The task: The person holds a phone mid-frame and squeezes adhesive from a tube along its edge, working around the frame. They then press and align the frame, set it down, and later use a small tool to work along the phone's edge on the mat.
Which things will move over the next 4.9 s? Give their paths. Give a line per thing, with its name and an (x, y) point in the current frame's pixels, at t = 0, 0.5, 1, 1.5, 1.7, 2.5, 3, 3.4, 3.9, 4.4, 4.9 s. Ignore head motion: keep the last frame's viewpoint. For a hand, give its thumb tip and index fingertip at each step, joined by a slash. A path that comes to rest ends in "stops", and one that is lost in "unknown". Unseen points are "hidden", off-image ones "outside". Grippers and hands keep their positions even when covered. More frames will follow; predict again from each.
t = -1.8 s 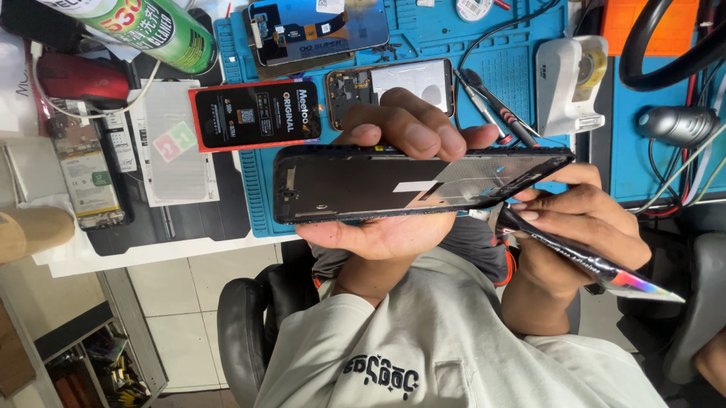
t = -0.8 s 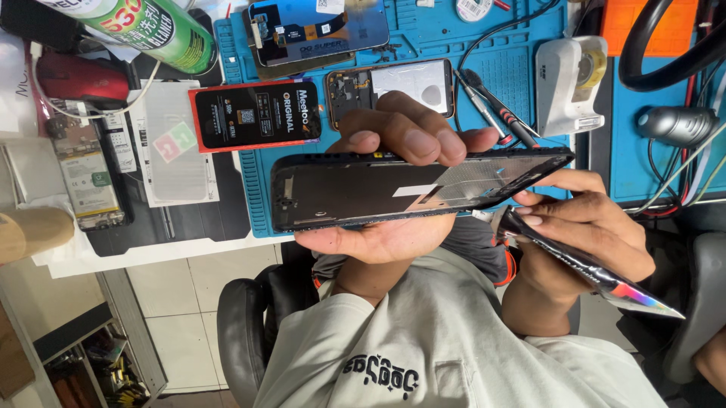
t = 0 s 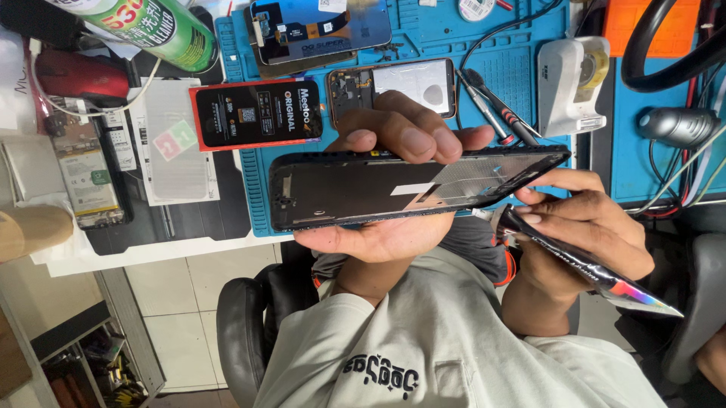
black and silver phone mid-frame: (417, 187) (414, 181) (361, 143) (369, 186) (377, 200) (378, 221) (388, 233) (409, 236) (404, 239) (398, 235) (396, 232)
black adhesive tube: (584, 266) (581, 263) (589, 214) (463, 188) (497, 142) (349, 115) stops
left hand: (293, 242)/(373, 138) (290, 237)/(367, 132) (249, 185)/(300, 92) (228, 266)/(343, 149) (289, 294)/(327, 174) (252, 230)/(362, 140) (354, 285)/(396, 180) (382, 284)/(412, 190) (376, 287)/(398, 181) (368, 286)/(394, 179) (370, 279)/(394, 177)
right hand: (512, 206)/(535, 211) (516, 201)/(538, 207) (535, 204)/(543, 199) (453, 172)/(466, 141) (460, 202)/(506, 94) (459, 196)/(398, 156) (471, 197)/(508, 142) (447, 209)/(473, 138) (443, 213)/(460, 145) (453, 250)/(458, 187) (446, 264)/(447, 200)

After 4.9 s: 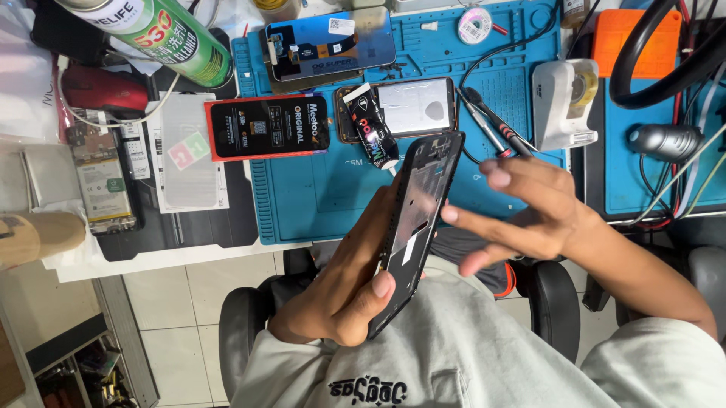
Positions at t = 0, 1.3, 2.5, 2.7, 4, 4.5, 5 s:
black and silver phone mid-frame: (415, 232) (409, 220) (393, 238) (390, 241) (394, 244) (399, 238) (288, 215)
left hand: (392, 275)/(411, 183) (377, 259)/(405, 184) (363, 284)/(390, 200) (361, 285)/(382, 197) (357, 308)/(378, 200) (368, 311)/(373, 191) (238, 256)/(283, 183)
right hand: (457, 268)/(458, 207) (462, 291)/(439, 230) (456, 255)/(451, 189) (466, 253)/(460, 182) (478, 176)/(506, 167) (441, 192)/(441, 187) (391, 152)/(420, 113)

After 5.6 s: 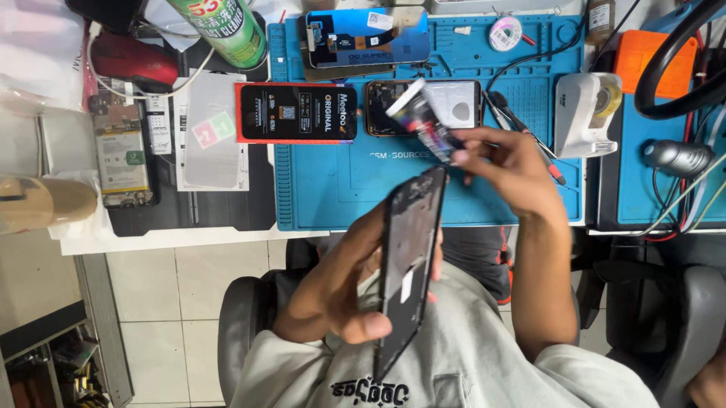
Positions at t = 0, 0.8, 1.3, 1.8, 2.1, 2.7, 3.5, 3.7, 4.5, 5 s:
black and silver phone mid-frame: (410, 266) (477, 271) (477, 269) (479, 266) (482, 263) (477, 255) (471, 254) (471, 255) (463, 253) (431, 246)
black adhesive tube: (429, 127) (652, 215) (646, 223) (649, 222) (657, 216) (647, 203) (647, 197) (651, 196) (641, 188) (681, 116)
left hand: (384, 326)/(434, 214) (467, 362)/(486, 199) (467, 358)/(485, 196) (470, 355)/(488, 196) (475, 347)/(491, 191) (470, 328)/(482, 182) (462, 332)/(478, 183) (460, 332)/(478, 187) (450, 322)/(470, 182) (389, 277)/(468, 190)
right hand: (454, 159)/(454, 131) (568, 206)/(574, 189) (553, 198)/(572, 188) (544, 191)/(573, 188) (546, 193)/(578, 186) (544, 181)/(572, 173) (548, 180)/(569, 174) (550, 178)/(571, 173) (539, 173)/(565, 172) (583, 118)/(606, 113)

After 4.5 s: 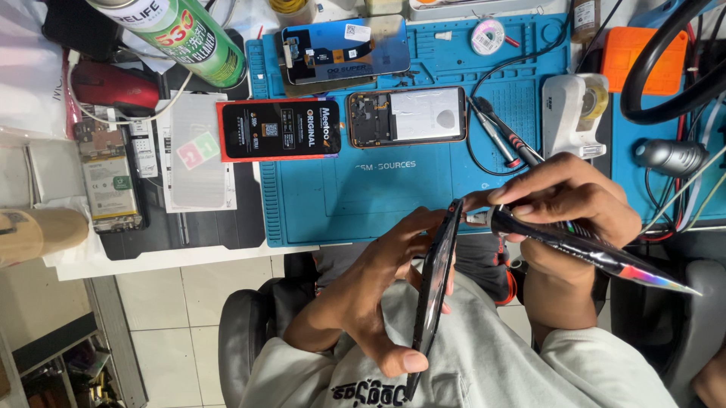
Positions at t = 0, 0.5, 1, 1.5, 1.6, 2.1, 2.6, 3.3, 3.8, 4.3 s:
black and silver phone mid-frame: (434, 291) (400, 288) (393, 260) (388, 253) (388, 253) (389, 257) (407, 270) (415, 275) (420, 294) (415, 271)
black adhesive tube: (588, 250) (617, 188) (374, 173) (390, 179) stops
left hand: (422, 361)/(441, 217) (356, 326)/(439, 225) (332, 242)/(431, 242) (328, 252)/(419, 228) (329, 254)/(415, 224) (328, 254)/(412, 227) (351, 255)/(442, 263) (363, 271)/(452, 267) (369, 311)/(459, 244) (364, 254)/(455, 271)
right hand: (507, 210)/(532, 208) (545, 157)/(570, 150) (428, 208)/(421, 169) (513, 185)/(528, 158) (491, 235)/(509, 194) (466, 283)/(484, 228) (496, 322)/(496, 263) (508, 332)/(506, 267) (505, 351)/(500, 280) (540, 314)/(549, 244)

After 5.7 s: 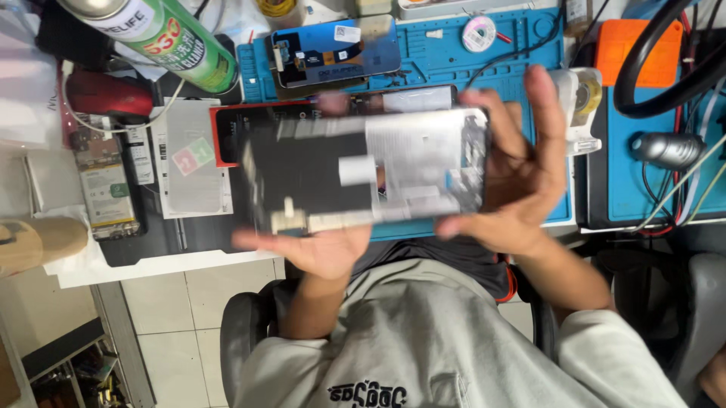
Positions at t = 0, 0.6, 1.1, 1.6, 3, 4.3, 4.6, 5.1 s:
black and silver phone mid-frame: (363, 170) (295, 153) (312, 143) (316, 161) (324, 169) (343, 152) (348, 147) (351, 145)
black adhesive tube: hidden hidden (552, 194) (490, 270) (488, 262) (512, 243) (516, 240) (519, 236)
left hand: (269, 230)/(342, 140) (207, 223)/(292, 92) (223, 200)/(355, 78) (227, 244)/(363, 104) (237, 264)/(396, 126) (265, 235)/(395, 76) (267, 224)/(401, 83) (273, 222)/(402, 75)
right hand: (443, 236)/(530, 82) (414, 198)/(410, 170) (529, 203)/(529, 171) (448, 222)/(455, 223) (446, 224)/(455, 220) (454, 197)/(468, 205) (457, 192)/(475, 197) (458, 189)/(475, 194)

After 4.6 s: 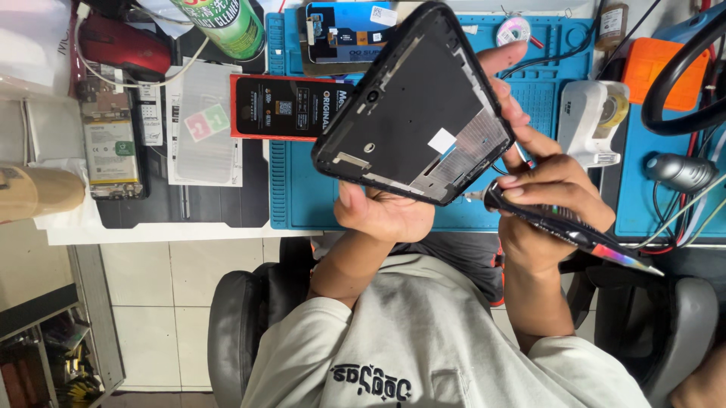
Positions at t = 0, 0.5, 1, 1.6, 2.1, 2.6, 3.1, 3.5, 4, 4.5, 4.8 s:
black and silver phone mid-frame: (414, 117) (417, 115) (420, 115) (420, 113) (421, 116) (424, 114) (428, 113) (373, 106) (377, 141) (390, 138) (387, 139)
black adhesive tube: (567, 230) (572, 226) (574, 231) (587, 226) (583, 230) (590, 231) (604, 223) (574, 161) (463, 209) hidden hidden
left hand: (327, 185)/(470, 60) (333, 184)/(472, 52) (333, 183)/(476, 46) (329, 185)/(480, 55) (332, 184)/(479, 54) (337, 184)/(478, 52) (340, 186)/(481, 41) (287, 183)/(407, 40) (291, 247)/(407, 75) (296, 229)/(422, 84) (288, 232)/(417, 86)
right hand: (495, 182)/(513, 189) (497, 179)/(515, 185) (501, 180)/(522, 184) (510, 182)/(531, 181) (516, 179)/(535, 182) (518, 181)/(543, 179) (535, 181)/(554, 180) (512, 162)/(515, 161) (468, 203)/(484, 170) (452, 293)/(461, 240) (470, 296)/(487, 214)

